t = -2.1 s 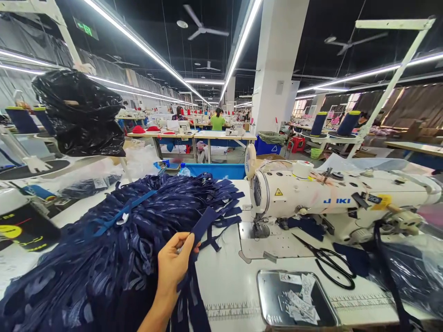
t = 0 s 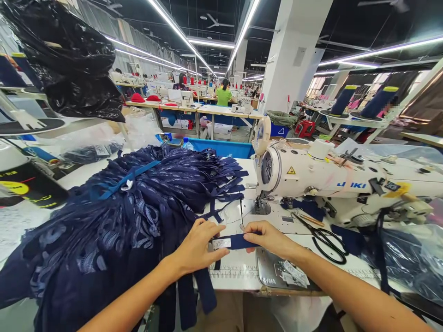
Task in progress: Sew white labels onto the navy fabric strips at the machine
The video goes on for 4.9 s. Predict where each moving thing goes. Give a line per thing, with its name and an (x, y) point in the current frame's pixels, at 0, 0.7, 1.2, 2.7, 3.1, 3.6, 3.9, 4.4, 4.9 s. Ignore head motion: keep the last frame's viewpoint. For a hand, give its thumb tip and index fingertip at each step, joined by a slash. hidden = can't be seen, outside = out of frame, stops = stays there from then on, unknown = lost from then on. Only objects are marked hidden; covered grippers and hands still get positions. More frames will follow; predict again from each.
navy fabric strip with white label: (235, 242) (240, 241) (245, 227) (260, 215) (260, 215) (255, 215) (258, 211) (260, 210) (260, 207)
left hand: (226, 251)/(229, 231) (228, 244)/(225, 249) (231, 231)/(228, 237) (252, 214)/(256, 213) (253, 214)/(256, 213) (235, 203)/(234, 211) (247, 199)/(247, 203) (257, 218)/(261, 214) (253, 213)/(259, 210)
right hand: (241, 237)/(245, 243) (247, 238)/(249, 243) (264, 236)/(259, 235) (269, 220)/(262, 220) (269, 219)/(263, 221) (271, 223)/(263, 222) (272, 219)/(263, 217) (269, 218)/(262, 216) (267, 216)/(260, 213)

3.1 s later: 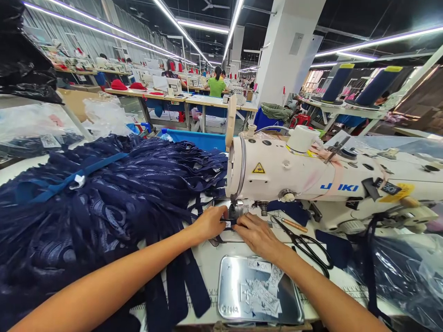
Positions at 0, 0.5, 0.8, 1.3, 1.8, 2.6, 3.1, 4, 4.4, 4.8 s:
navy fabric strip with white label: (230, 223) (224, 224) (229, 219) (232, 217) (232, 213) (231, 212) (231, 209) (222, 198) (212, 194) (212, 196)
left hand: (223, 222)/(228, 220) (199, 210)/(198, 219) (214, 204)/(217, 208) (226, 228)/(233, 222) (222, 221)/(232, 216) (220, 219)/(231, 214) (220, 215)/(230, 210) (218, 209)/(220, 200) (205, 202)/(201, 206) (199, 203)/(206, 194)
right hand: (239, 230)/(233, 231) (243, 234)/(234, 232) (245, 228)/(235, 225) (242, 226)/(234, 224) (240, 223)/(233, 220) (240, 222)/(233, 216) (238, 223)/(233, 214) (255, 211)/(255, 214) (262, 218)/(263, 225) (268, 225)/(263, 226)

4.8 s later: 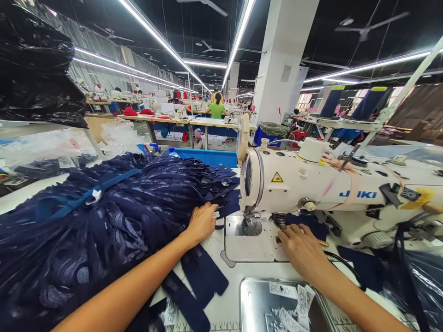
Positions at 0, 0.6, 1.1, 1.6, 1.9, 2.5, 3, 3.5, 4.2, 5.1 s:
navy fabric strip with white label: (225, 210) (232, 218) (230, 223) (209, 226) (206, 229) (203, 271) (204, 271) (218, 262) (225, 257) (221, 264)
small grey metal gauge: hidden hidden hidden (273, 251) (275, 253) (279, 258) stops
left hand: (212, 218)/(218, 208) (221, 224)/(219, 227) (220, 240)/(219, 239) (205, 250)/(204, 246) (203, 252)/(201, 248) (193, 251)/(194, 250) (197, 249)/(196, 249) (206, 260)/(210, 257) (212, 265)/(211, 265) (204, 265)/(209, 270)
right hand: (287, 240)/(281, 243) (287, 242)/(283, 243) (239, 232)/(245, 240) (269, 249)/(278, 254) (244, 248)/(244, 254) (217, 285)/(205, 301) (216, 285)/(205, 300) (238, 253)/(227, 267) (228, 252)/(237, 267) (230, 266)/(228, 258)

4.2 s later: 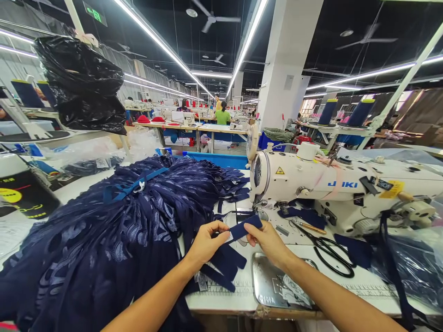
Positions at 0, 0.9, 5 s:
navy fabric strip with white label: (242, 229) (239, 233) (221, 223)
left hand: (232, 233)/(231, 234) (226, 233)/(230, 237) (224, 228)/(223, 225)
right hand: (244, 223)/(250, 237) (245, 235)/(243, 230) outside/(353, 312)

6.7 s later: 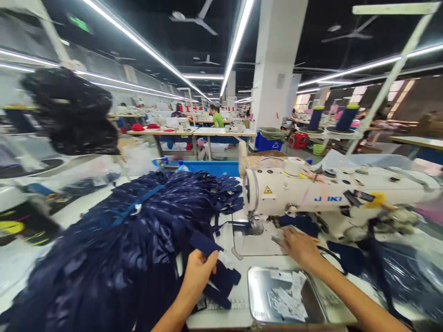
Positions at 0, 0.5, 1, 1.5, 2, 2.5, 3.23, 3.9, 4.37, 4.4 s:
navy fabric strip with white label: (205, 244) (217, 242) (247, 250) (248, 252) (241, 255) (241, 260) (241, 259) (240, 260) (238, 257) (237, 257)
small grey metal gauge: (276, 240) (273, 240) (270, 243) (253, 243) (246, 247) (238, 247) (235, 249) (233, 250) (240, 246) (240, 249)
left hand: (218, 251)/(214, 264) (224, 247)/(229, 245) (241, 255)/(247, 252) (239, 253)/(247, 247) (227, 254)/(231, 253) (221, 269)/(233, 266) (222, 267)/(233, 264) stops
right hand: (282, 240)/(284, 240) (276, 242)/(280, 247) (268, 248)/(276, 259) (256, 248)/(262, 253) (251, 251)/(254, 259) (241, 246)/(250, 255) (237, 250)/(230, 249) (238, 251)/(231, 252) (244, 250)/(237, 247) (243, 251)/(237, 247)

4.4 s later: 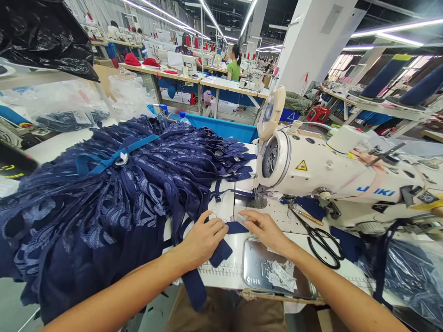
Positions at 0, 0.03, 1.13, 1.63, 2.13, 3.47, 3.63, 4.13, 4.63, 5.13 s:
navy fabric strip with white label: (236, 228) (235, 228) (232, 223) (233, 223) (234, 221) (236, 219) (231, 221) (229, 220) (235, 218) (234, 218)
small grey metal gauge: (241, 219) (240, 221) (229, 222) hidden hidden hidden (235, 219) (228, 219) (226, 222) (227, 225)
right hand: (244, 223)/(236, 217) (243, 224)/(236, 218) (238, 226)/(232, 228) (236, 230)/(229, 228) (241, 230)/(234, 228) (243, 228)/(236, 227) (241, 221)/(233, 213) (231, 219)/(225, 215) (233, 225)/(224, 218) (237, 234)/(226, 228)

